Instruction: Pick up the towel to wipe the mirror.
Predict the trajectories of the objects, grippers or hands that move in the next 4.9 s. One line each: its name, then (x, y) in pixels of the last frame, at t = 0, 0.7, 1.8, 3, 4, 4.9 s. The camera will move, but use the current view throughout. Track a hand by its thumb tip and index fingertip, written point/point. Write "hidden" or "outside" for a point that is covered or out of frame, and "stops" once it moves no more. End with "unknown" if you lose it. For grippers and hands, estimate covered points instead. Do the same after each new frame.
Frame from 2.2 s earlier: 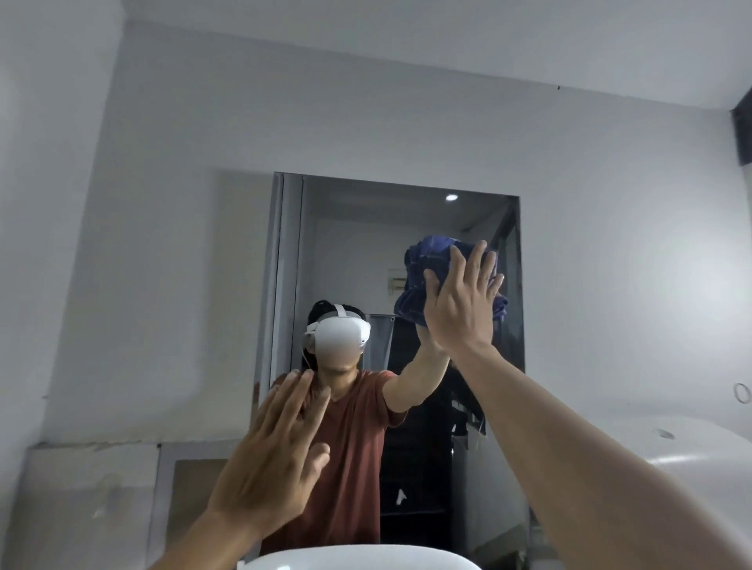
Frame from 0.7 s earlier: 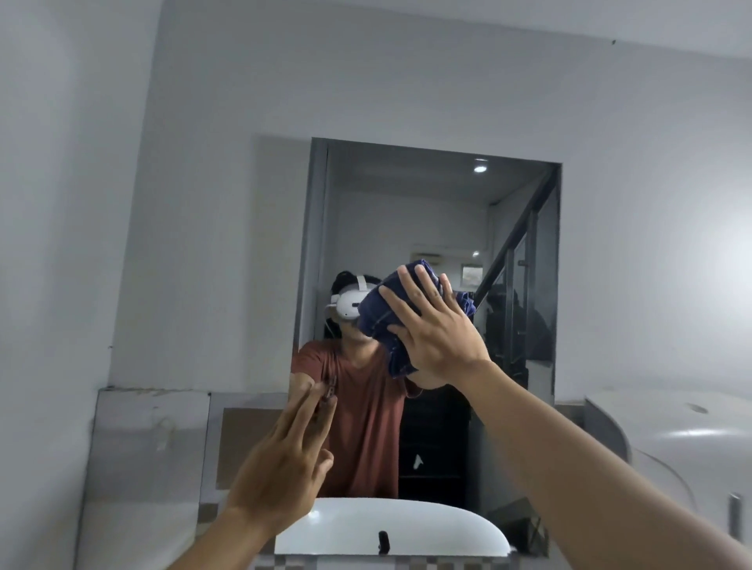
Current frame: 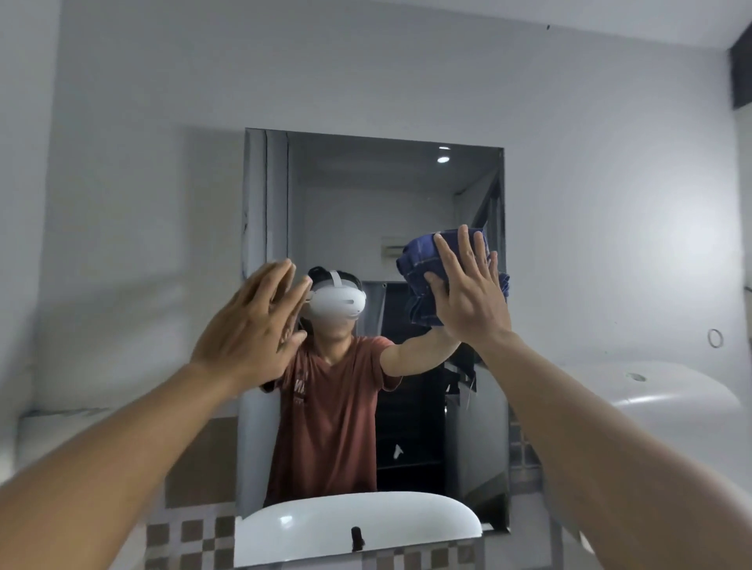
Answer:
blue plaid towel: (451, 276) (464, 333) (314, 406) (470, 420) (283, 459) (437, 437)
left hand: (301, 335)/(298, 277) (286, 286)/(290, 241) (288, 316)/(290, 273) (293, 363)/(289, 304) (291, 358)/(289, 304) (290, 428)/(293, 371)
right hand: (436, 271)/(443, 237) (444, 324)/(468, 298) (302, 420)/(292, 382) (456, 418)/(472, 384) (263, 476)/(254, 434) (423, 447)/(428, 402)

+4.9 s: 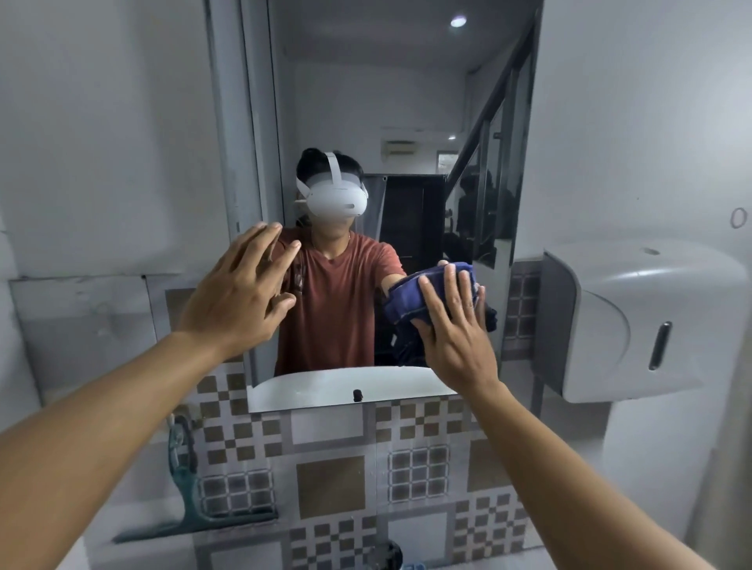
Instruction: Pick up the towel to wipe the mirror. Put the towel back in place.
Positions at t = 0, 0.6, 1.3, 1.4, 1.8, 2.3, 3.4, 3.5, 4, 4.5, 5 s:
blue plaid towel: (437, 308) (452, 373) (330, 368) (310, 370) (281, 389) (291, 425) (109, 378) (92, 373) (90, 324) (92, 333) (101, 336)
left hand: (289, 297)/(288, 240) (284, 297)/(280, 239) (260, 276)/(269, 238) (260, 276)/(270, 238) (259, 279)/(268, 239) (267, 306)/(271, 263) (86, 331)/(70, 318) (62, 324)/(39, 311) (51, 277)/(76, 273) (47, 299)/(67, 280) (53, 307)/(78, 288)
right hand: (422, 317)/(430, 276) (439, 371)/(461, 337) (311, 383)/(306, 345) (292, 389)/(280, 352) (274, 422)/(249, 398) (293, 398)/(285, 381) (170, 335)/(146, 303) (157, 328)/(119, 295) (125, 295)/(101, 270) (78, 309)/(91, 283) (91, 313)/(93, 302)

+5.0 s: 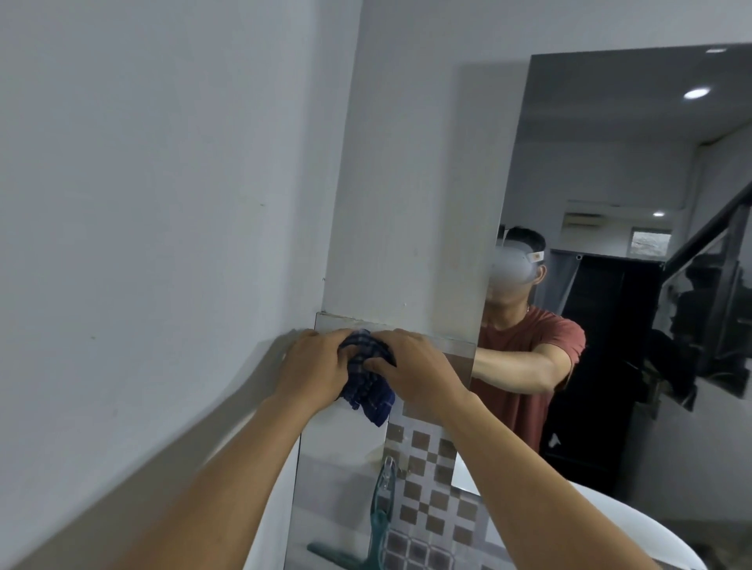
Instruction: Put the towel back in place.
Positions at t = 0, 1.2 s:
left hand: (347, 343)/(360, 331) (347, 360)/(355, 338)
right hand: (369, 355)/(367, 345) (389, 368)/(392, 337)

